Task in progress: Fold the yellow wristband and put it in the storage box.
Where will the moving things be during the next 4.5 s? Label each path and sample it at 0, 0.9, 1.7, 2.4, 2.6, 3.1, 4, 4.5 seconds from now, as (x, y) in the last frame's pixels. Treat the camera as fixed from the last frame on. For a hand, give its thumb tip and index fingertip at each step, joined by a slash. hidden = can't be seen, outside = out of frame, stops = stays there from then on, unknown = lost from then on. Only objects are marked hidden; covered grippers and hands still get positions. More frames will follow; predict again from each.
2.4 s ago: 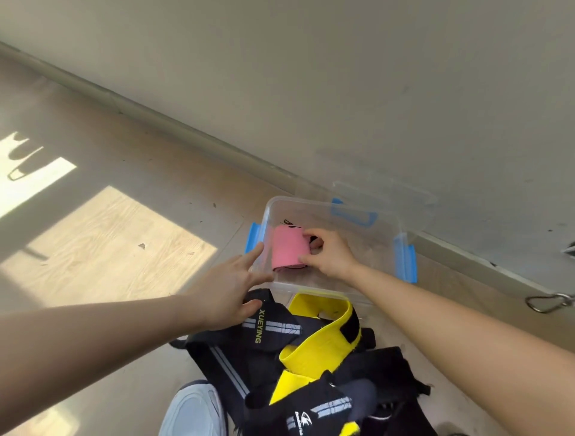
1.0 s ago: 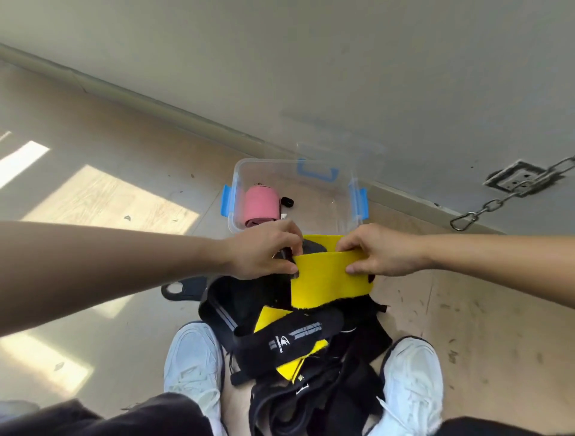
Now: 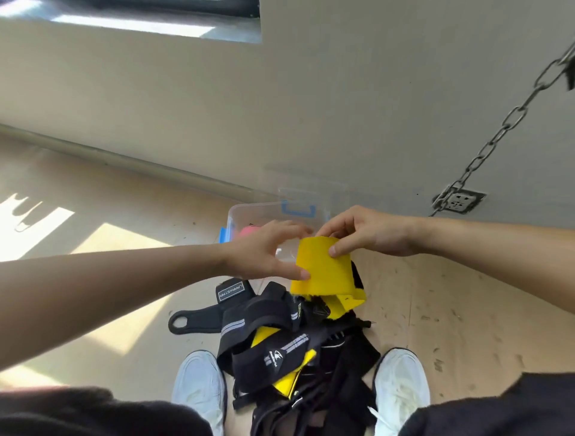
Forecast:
yellow wristband with black velcro: (325, 270) (311, 272) (297, 264) (250, 270) (244, 279) (248, 286) (250, 294) (259, 286)
yellow wristband with black velcro: (280, 360) (280, 360) (280, 360) (280, 360) (280, 360) (280, 360) (272, 359) (309, 309)
black wrist strap with white logo: (280, 355) (280, 355) (280, 355) (280, 355) (280, 355) (278, 360) (277, 384) (304, 353)
left hand: (311, 274)/(314, 248) (297, 272)/(303, 243) (261, 245)/(260, 225) (259, 242)/(247, 247) (247, 257)/(237, 260) (249, 269)/(238, 269) (248, 284)/(238, 282) (266, 270)/(268, 260)
right hand: (327, 252)/(312, 246) (296, 251)/(298, 253) (308, 238)/(303, 242) (323, 265)/(319, 251) (310, 326)/(308, 319) (312, 340)/(309, 331) (263, 358)/(268, 351) (310, 320)/(310, 311)

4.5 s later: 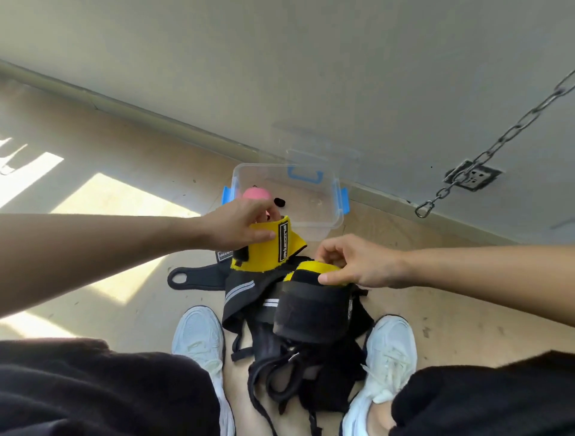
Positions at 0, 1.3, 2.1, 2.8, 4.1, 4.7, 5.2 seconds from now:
yellow wristband with black velcro: (268, 246) (246, 257) (268, 211) (299, 161) (280, 196) (278, 224) (284, 218)
yellow wristband with black velcro: (313, 272) (372, 198) (344, 169) (360, 161) (364, 191) (360, 211) (404, 232)
black wrist strap with white logo: (312, 312) (342, 283) (337, 242) (359, 222) (266, 388) stops
left hand: (277, 231)/(279, 220) (302, 246)/(285, 232) (324, 145)/(307, 151) (335, 188)/(329, 183) (337, 115)/(326, 145) (334, 176)/(320, 178) (310, 161)/(333, 165)
right hand: (320, 281)/(320, 273) (395, 161)/(409, 160) (351, 186)/(342, 134) (373, 177)/(358, 154) (402, 132)/(392, 118) (401, 144)/(366, 102) (367, 191)/(366, 177)

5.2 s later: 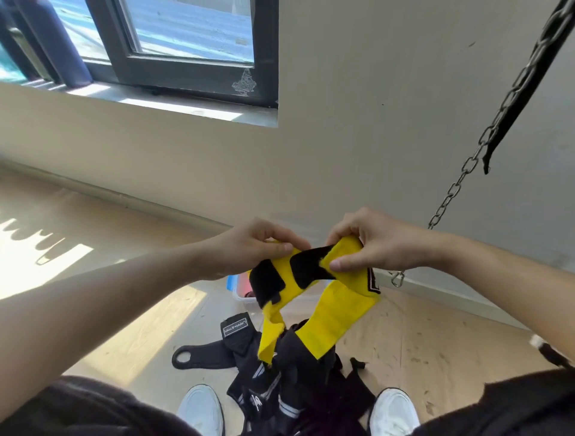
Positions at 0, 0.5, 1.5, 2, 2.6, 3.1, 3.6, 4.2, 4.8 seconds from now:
yellow wristband with black velcro: (274, 286) (274, 274) (281, 264) (273, 275) (278, 273) (283, 275) (288, 249) (287, 239) (322, 225)
yellow wristband with black velcro: (343, 288) (343, 256) (358, 265) (358, 293) (355, 293) (351, 295) (376, 281) (316, 316) (338, 320)
left hand: (290, 246)/(306, 248) (286, 243)/(293, 230) (272, 250)/(277, 250) (283, 255)/(291, 252) (307, 262)/(303, 254) (302, 250)/(301, 245) (269, 245)/(259, 248) (287, 208)/(296, 199) (294, 226)/(294, 223)
right hand: (326, 264)/(324, 255) (342, 222)/(329, 219) (355, 217)/(336, 214) (325, 250)/(322, 262) (312, 252)/(319, 247) (306, 257)/(324, 254) (346, 240)/(361, 238) (307, 238)/(301, 211) (336, 198)/(334, 196)

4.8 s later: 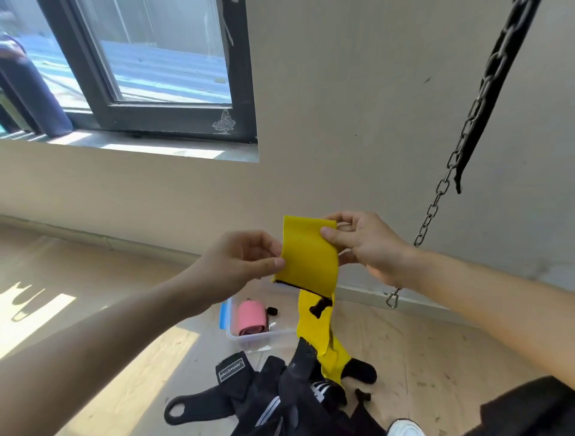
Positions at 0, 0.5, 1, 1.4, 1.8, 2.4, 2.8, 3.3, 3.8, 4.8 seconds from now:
yellow wristband with black velcro: (309, 259) (287, 268) (293, 278) (291, 274) (288, 272) (288, 277) (295, 272) (298, 272) (292, 262) (294, 238)
left hand: (281, 264)/(281, 260) (262, 222)/(266, 223) (281, 237)/(283, 220) (281, 226)/(283, 219) (278, 227)/(284, 228) (282, 240)/(280, 226) (281, 243)/(291, 233) (286, 244)/(285, 239) (278, 243)/(275, 229) (287, 222)/(282, 209)
right hand: (320, 230)/(318, 227) (291, 256)/(290, 218) (293, 230)/(288, 235) (295, 223)/(282, 220) (299, 240)/(285, 223) (301, 230)/(289, 234) (300, 233)/(294, 222) (302, 252)/(295, 227) (301, 231)/(289, 233) (300, 207)/(294, 217)

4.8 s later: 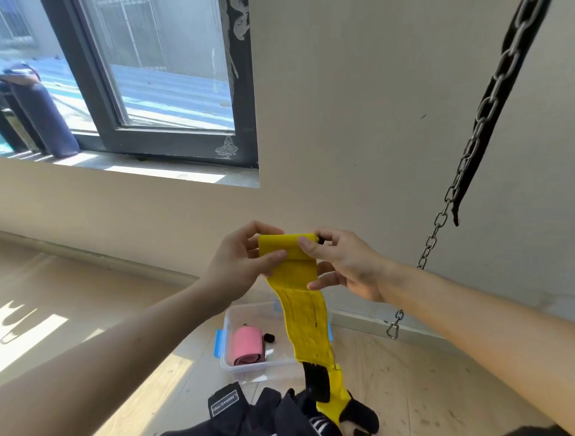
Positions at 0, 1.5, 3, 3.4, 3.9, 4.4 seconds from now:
yellow wristband with black velcro: (292, 270) (298, 270) (290, 265) (293, 259) stops
yellow wristband with black velcro: (334, 396) (317, 398) (303, 368) (301, 362) (293, 346) (292, 331)
left hand: (285, 253)/(281, 239) (290, 236)/(301, 245) (290, 255)/(287, 247) (297, 265)/(283, 232) (288, 241)/(297, 247) (294, 277)/(291, 237)
right hand: (299, 239)/(293, 248) (306, 245)/(298, 227) (303, 246)/(298, 238) (304, 250)/(296, 241) (304, 263)/(301, 229) (305, 252)/(296, 249)

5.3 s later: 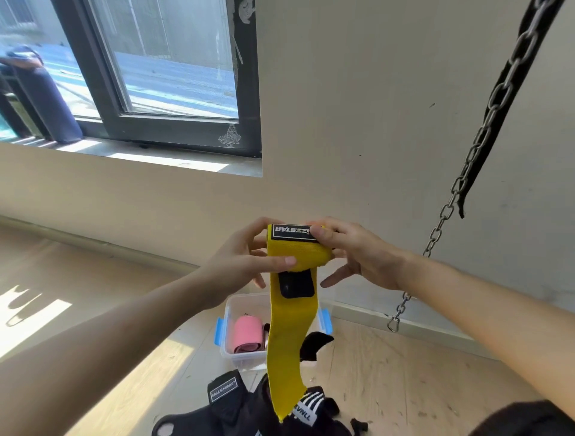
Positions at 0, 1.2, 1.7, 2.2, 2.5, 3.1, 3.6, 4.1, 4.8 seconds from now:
yellow wristband with black velcro: (291, 315) (286, 267) (285, 266) (267, 264) (260, 259) (270, 276) (290, 278) (290, 275) (290, 267)
black wrist strap with grey stripes and yellow lettering: hidden hidden hidden (296, 303) (307, 319) (359, 413) stops
left hand: (293, 259)/(289, 231) (286, 251)/(281, 219) (289, 250)/(291, 236) (262, 252)/(273, 242) (260, 243)/(260, 231) (278, 271)/(272, 248) (289, 282)/(287, 252) (287, 259)/(290, 261) (290, 279)/(289, 252)
right hand: (309, 230)/(296, 233) (305, 234)/(290, 244) (298, 264)/(295, 232) (300, 286)/(300, 285) (320, 325)/(320, 326) (336, 346)/(337, 343) (302, 260)/(288, 259) (302, 285)/(297, 244) (302, 263)/(290, 249)

